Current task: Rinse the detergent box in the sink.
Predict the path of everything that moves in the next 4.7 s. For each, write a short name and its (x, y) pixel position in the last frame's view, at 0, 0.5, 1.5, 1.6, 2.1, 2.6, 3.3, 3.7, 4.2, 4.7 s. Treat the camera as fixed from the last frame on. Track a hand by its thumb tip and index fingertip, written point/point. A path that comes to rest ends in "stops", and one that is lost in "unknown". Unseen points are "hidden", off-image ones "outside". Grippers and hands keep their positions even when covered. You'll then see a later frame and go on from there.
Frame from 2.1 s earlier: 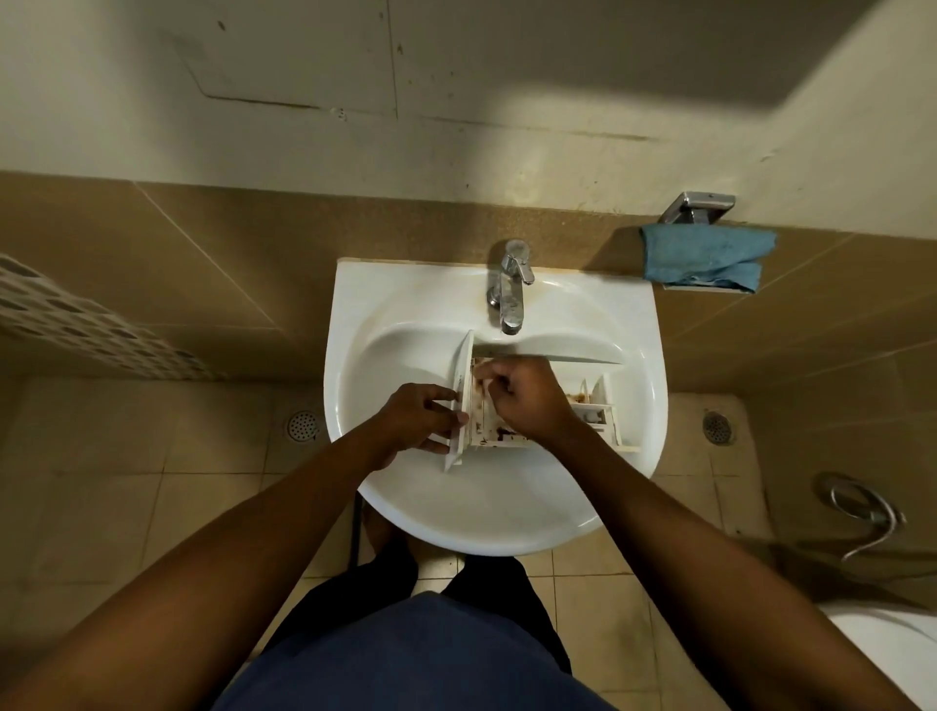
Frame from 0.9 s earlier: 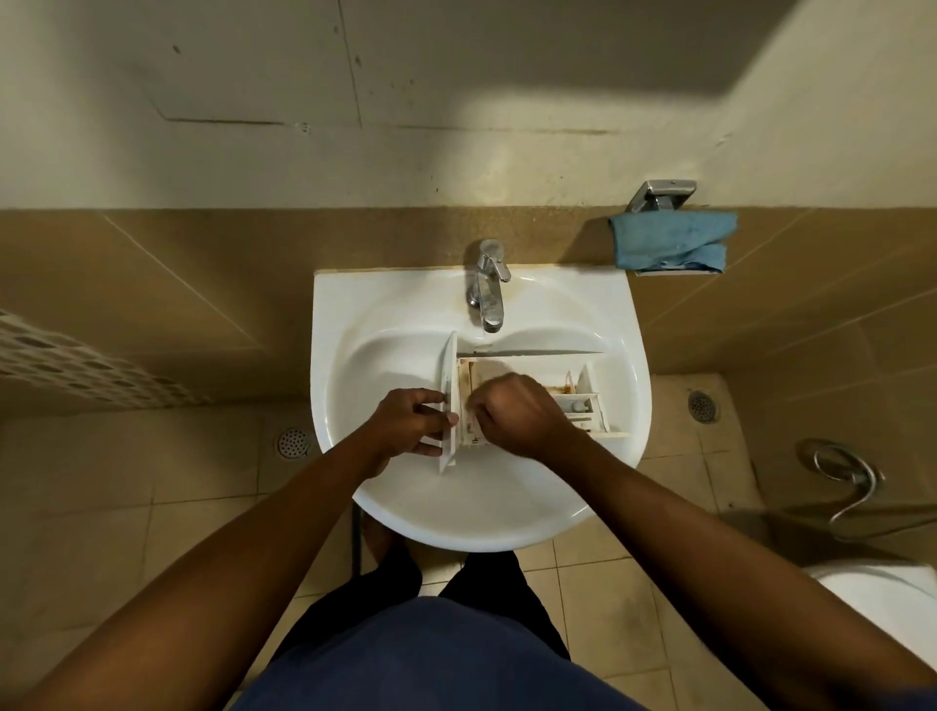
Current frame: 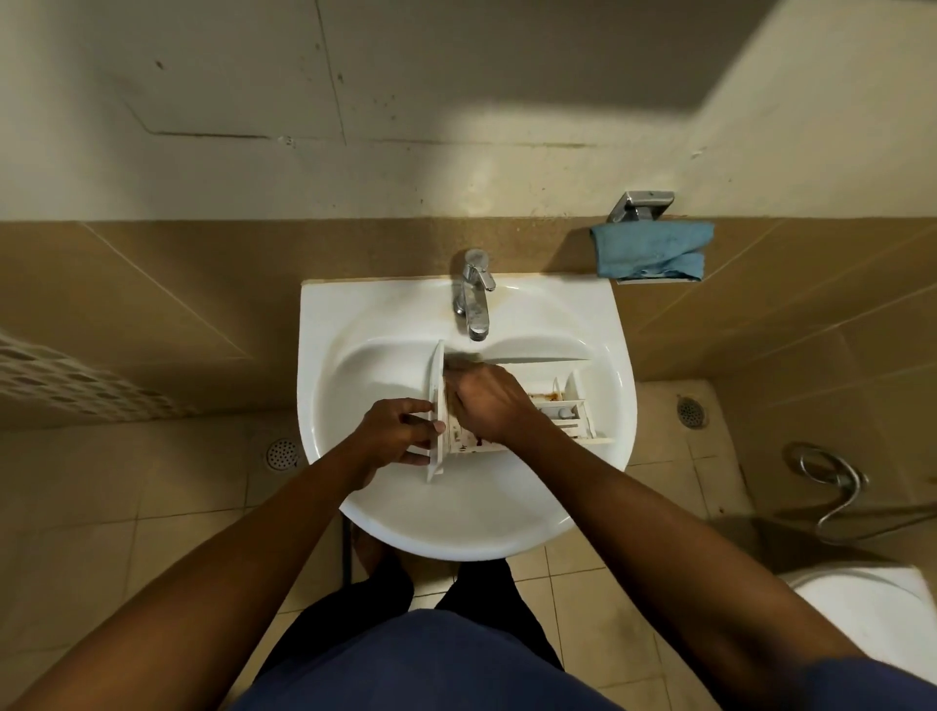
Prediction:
right hand: (456, 394)/(449, 388) (491, 347)/(476, 338) (479, 359)/(453, 356) (480, 361)/(456, 357) (489, 337)/(475, 331) (458, 373)/(448, 366) (468, 407)/(459, 390) (470, 393)/(453, 378) (474, 432)/(451, 406) (484, 347)/(459, 336)

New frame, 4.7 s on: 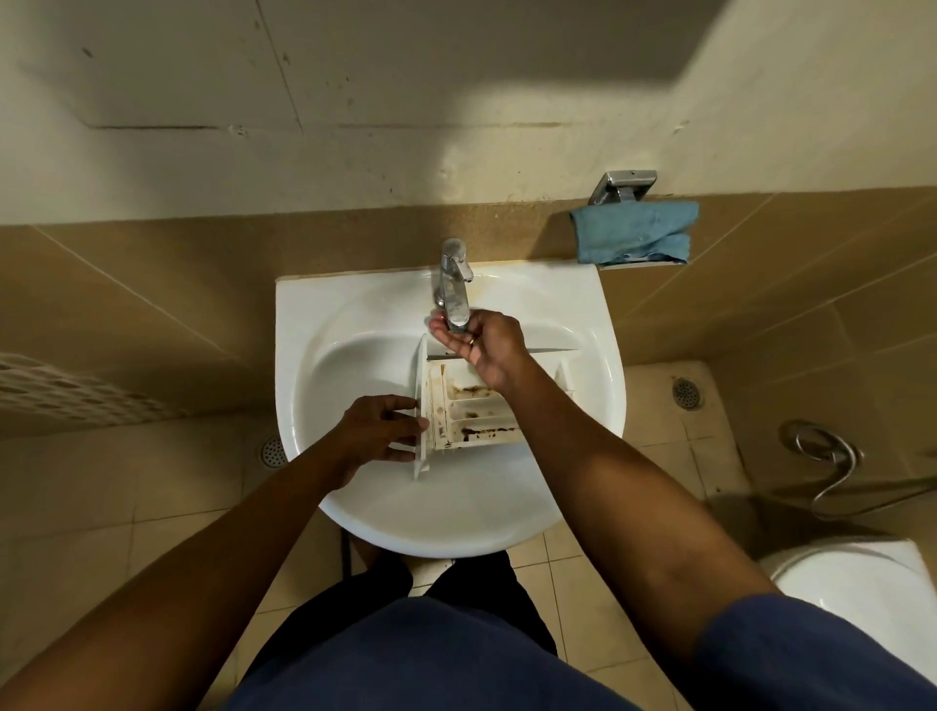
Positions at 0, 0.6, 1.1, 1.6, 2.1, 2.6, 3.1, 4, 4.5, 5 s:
right hand: (466, 339)/(440, 329) (460, 380)/(439, 373) (467, 390)/(448, 390) (453, 362)/(450, 364) (440, 329)/(441, 334) (466, 323)/(446, 330) (465, 329)/(444, 339) (462, 382)/(451, 390) (466, 323)/(439, 333) (433, 376)/(438, 392)

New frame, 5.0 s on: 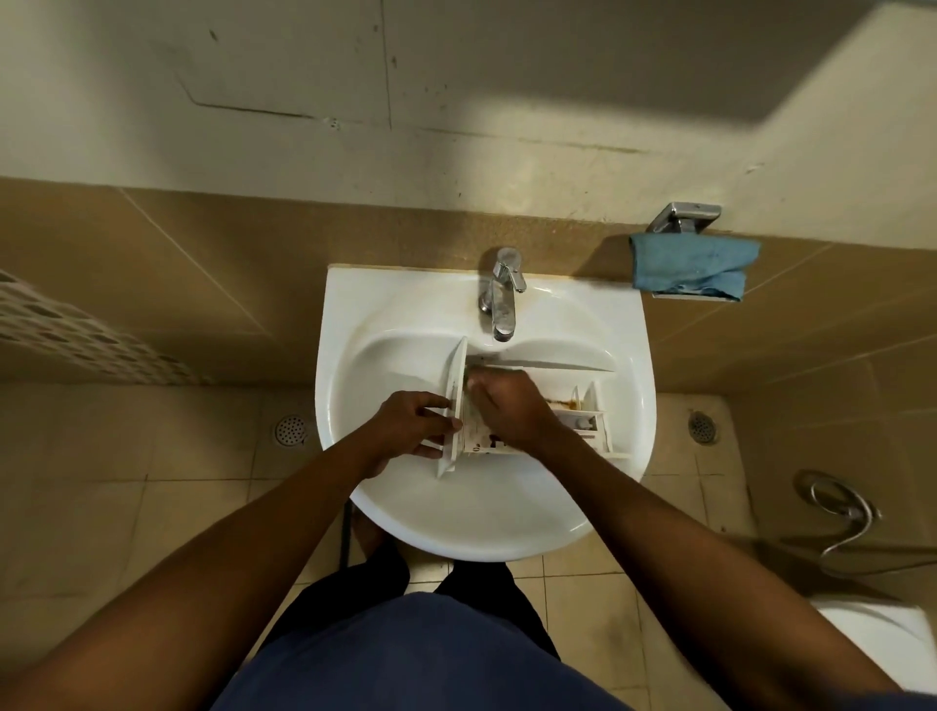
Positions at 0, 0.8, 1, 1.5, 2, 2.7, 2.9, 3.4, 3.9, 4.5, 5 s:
right hand: (472, 380)/(474, 396) (484, 418)/(477, 406) (483, 392)/(479, 377) (508, 355)/(489, 346) (496, 363)/(475, 359) (514, 338)/(498, 329) (495, 372)/(472, 365) (503, 382)/(482, 365) (500, 413)/(480, 365) (488, 405)/(475, 364) (481, 379)/(479, 379)

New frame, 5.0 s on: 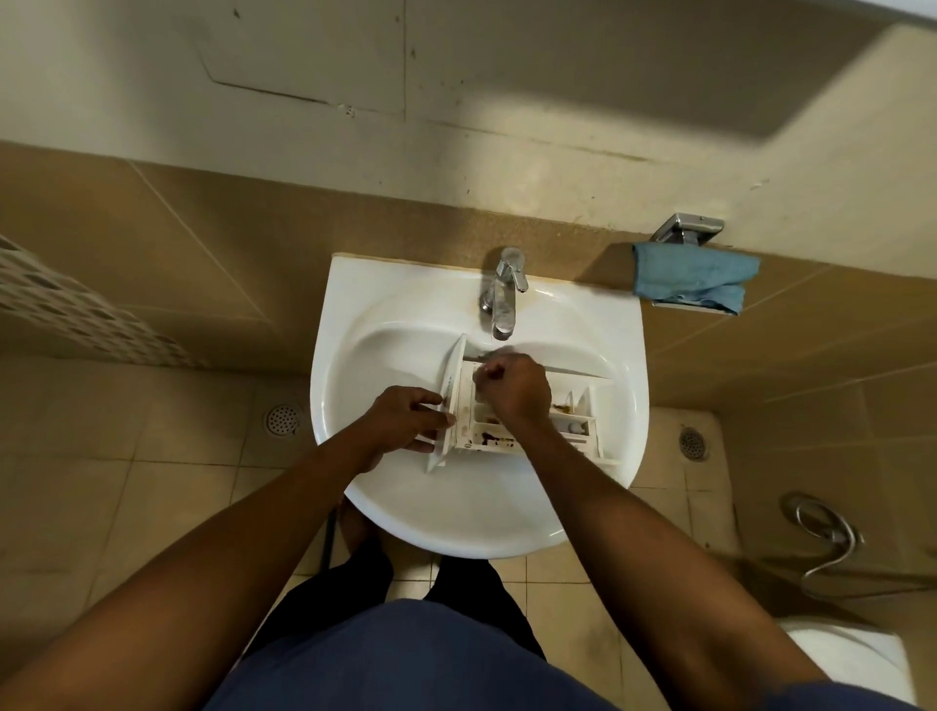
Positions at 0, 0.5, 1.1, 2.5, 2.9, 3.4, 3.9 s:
right hand: (477, 376)/(476, 376) (481, 375)/(487, 376) (476, 407)/(487, 402) (502, 337)/(472, 347) (473, 400)/(465, 416) (466, 419)/(459, 417) (499, 459)/(485, 429)

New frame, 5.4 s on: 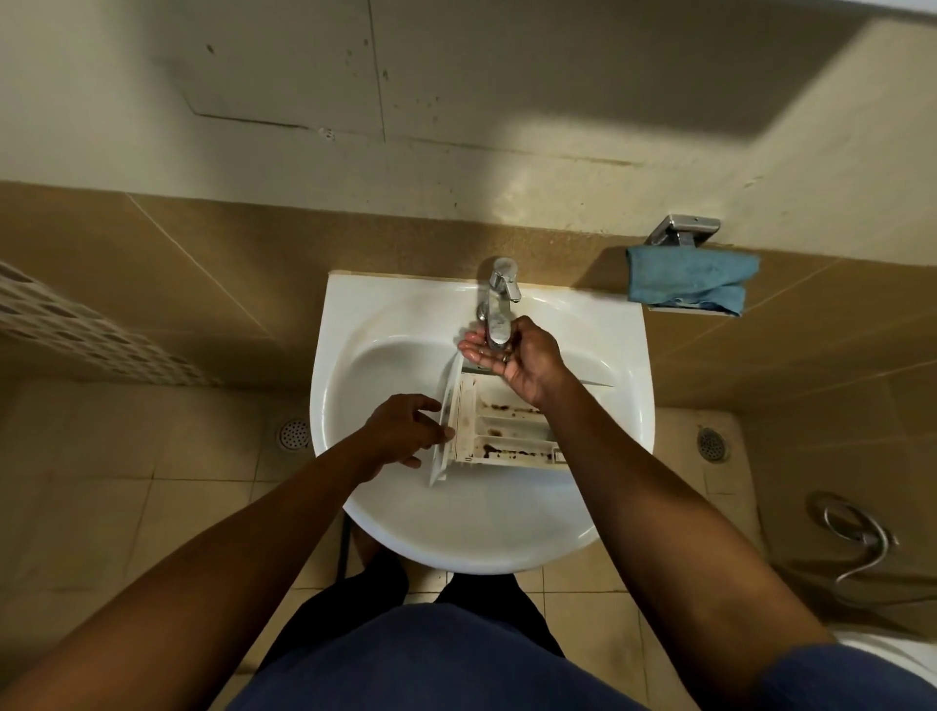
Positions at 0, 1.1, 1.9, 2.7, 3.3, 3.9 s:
right hand: (505, 330)/(470, 337) (473, 478)/(461, 449) (488, 458)/(483, 426) (512, 370)/(498, 377) (499, 332)/(469, 334) (504, 348)/(479, 362)

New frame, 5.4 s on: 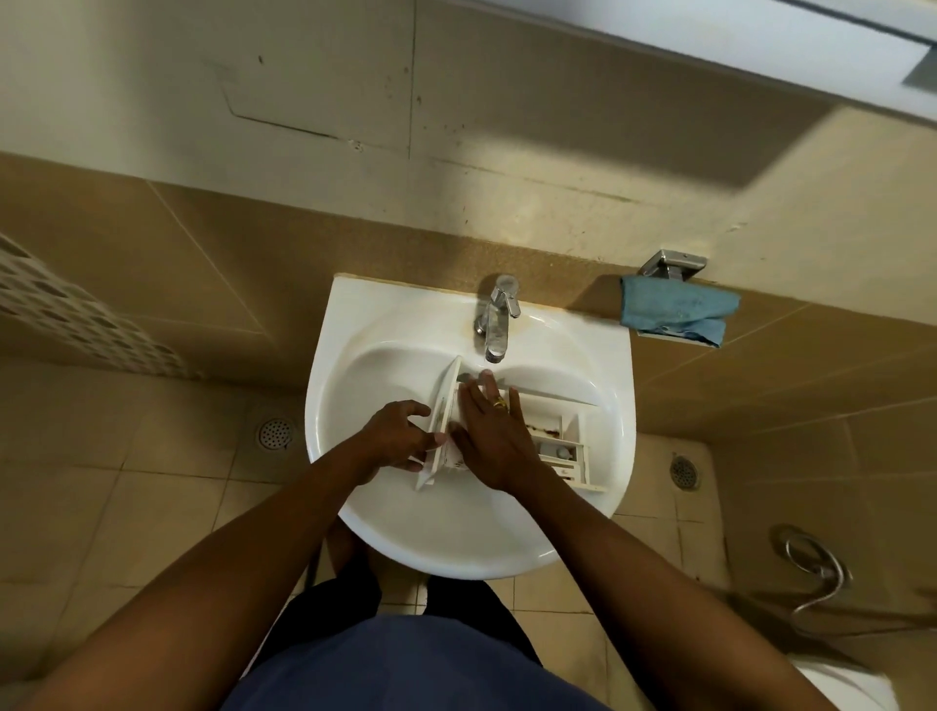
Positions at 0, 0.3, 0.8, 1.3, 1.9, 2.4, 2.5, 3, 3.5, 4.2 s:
right hand: (454, 424)/(467, 388) (461, 421)/(466, 394) (467, 434)/(467, 417) (472, 432)/(470, 423) (470, 445)/(466, 422) (458, 456)/(453, 429) (465, 438)/(459, 414) (479, 366)/(481, 363) (503, 344)/(474, 343) (492, 377)/(469, 386)

